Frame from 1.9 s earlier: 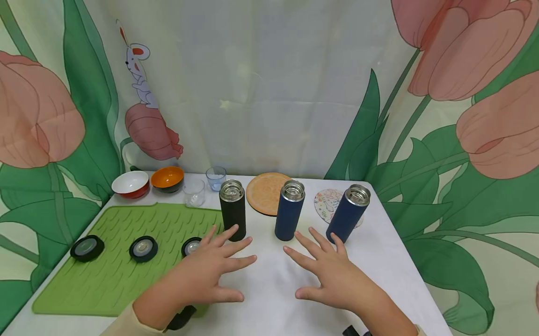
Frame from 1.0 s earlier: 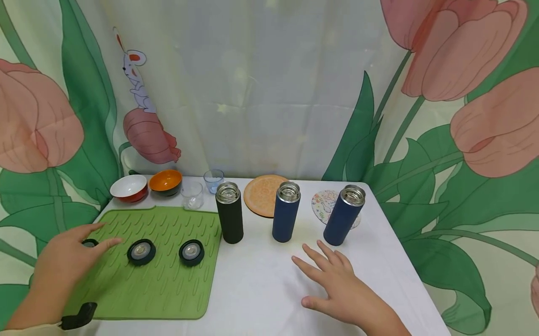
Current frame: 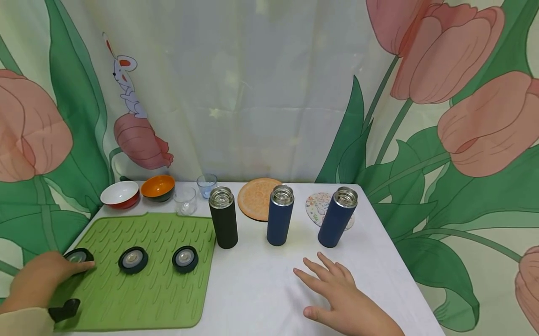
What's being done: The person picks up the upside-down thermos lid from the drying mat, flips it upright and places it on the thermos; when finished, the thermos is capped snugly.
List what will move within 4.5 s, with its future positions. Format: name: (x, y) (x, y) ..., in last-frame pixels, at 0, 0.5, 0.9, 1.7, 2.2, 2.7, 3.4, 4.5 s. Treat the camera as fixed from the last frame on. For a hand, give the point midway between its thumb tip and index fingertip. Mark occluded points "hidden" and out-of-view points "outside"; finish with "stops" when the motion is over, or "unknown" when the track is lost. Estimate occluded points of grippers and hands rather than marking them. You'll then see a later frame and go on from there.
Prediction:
black thermos lid with steel top: (78, 259) (82, 248) (122, 238) (226, 268) (253, 278) (258, 281) (261, 278) (262, 278)
left hand: (76, 272) (84, 263) (124, 244) (232, 271) (258, 283) (265, 289) (268, 286) (252, 271)

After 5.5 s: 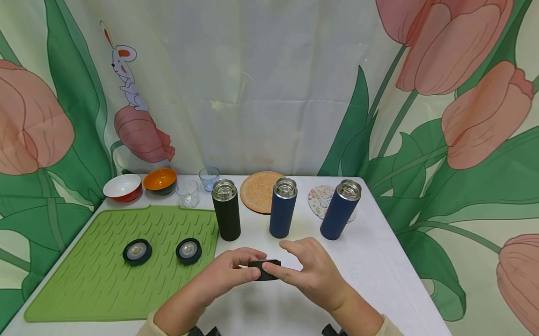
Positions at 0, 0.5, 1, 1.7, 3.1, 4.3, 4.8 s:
black thermos lid with steel top: (264, 270) (259, 257) (264, 259) (265, 261) (210, 203) (223, 183) (224, 184)
left hand: (268, 269) (261, 261) (266, 262) (268, 264) (218, 203) (227, 184) (227, 186)
right hand: (275, 268) (287, 248) (274, 258) (268, 265) (256, 242) (226, 197) (225, 200)

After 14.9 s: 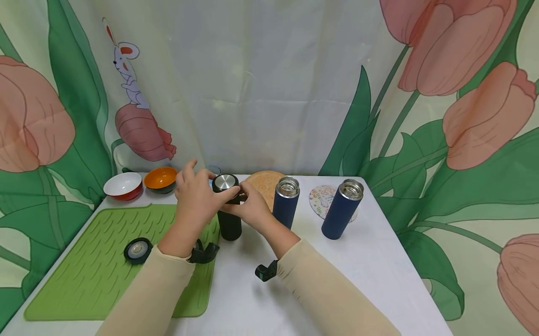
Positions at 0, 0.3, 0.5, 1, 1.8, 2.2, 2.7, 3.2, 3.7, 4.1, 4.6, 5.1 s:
left hand: (227, 184) (227, 184) (227, 184) (226, 187) (225, 185) (226, 185) (226, 185) (227, 185) (221, 188) (218, 214) (226, 251) (161, 240)
right hand: (227, 201) (226, 200) (227, 201) (226, 200) (227, 200) (226, 200) (226, 200) (227, 199) (226, 201) (227, 203) (244, 220) (268, 246)

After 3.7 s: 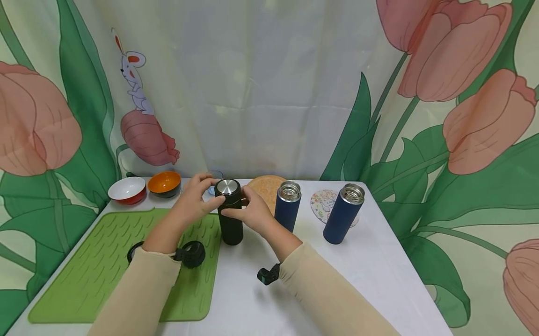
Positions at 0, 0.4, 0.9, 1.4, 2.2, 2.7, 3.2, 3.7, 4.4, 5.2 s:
dark blue thermos lid: (133, 252) (133, 252) (133, 252) (133, 252) (143, 254) (142, 253) (155, 248) (216, 265) (261, 270) (269, 260)
left hand: (224, 192) (221, 217) (228, 254) (164, 243) (140, 260) (141, 257) (154, 252) (218, 266) (263, 273) (273, 265)
right hand: (229, 204) (230, 207) (246, 223) (270, 249) (287, 252) (289, 254) (288, 254) (278, 261) (270, 270) (269, 263)

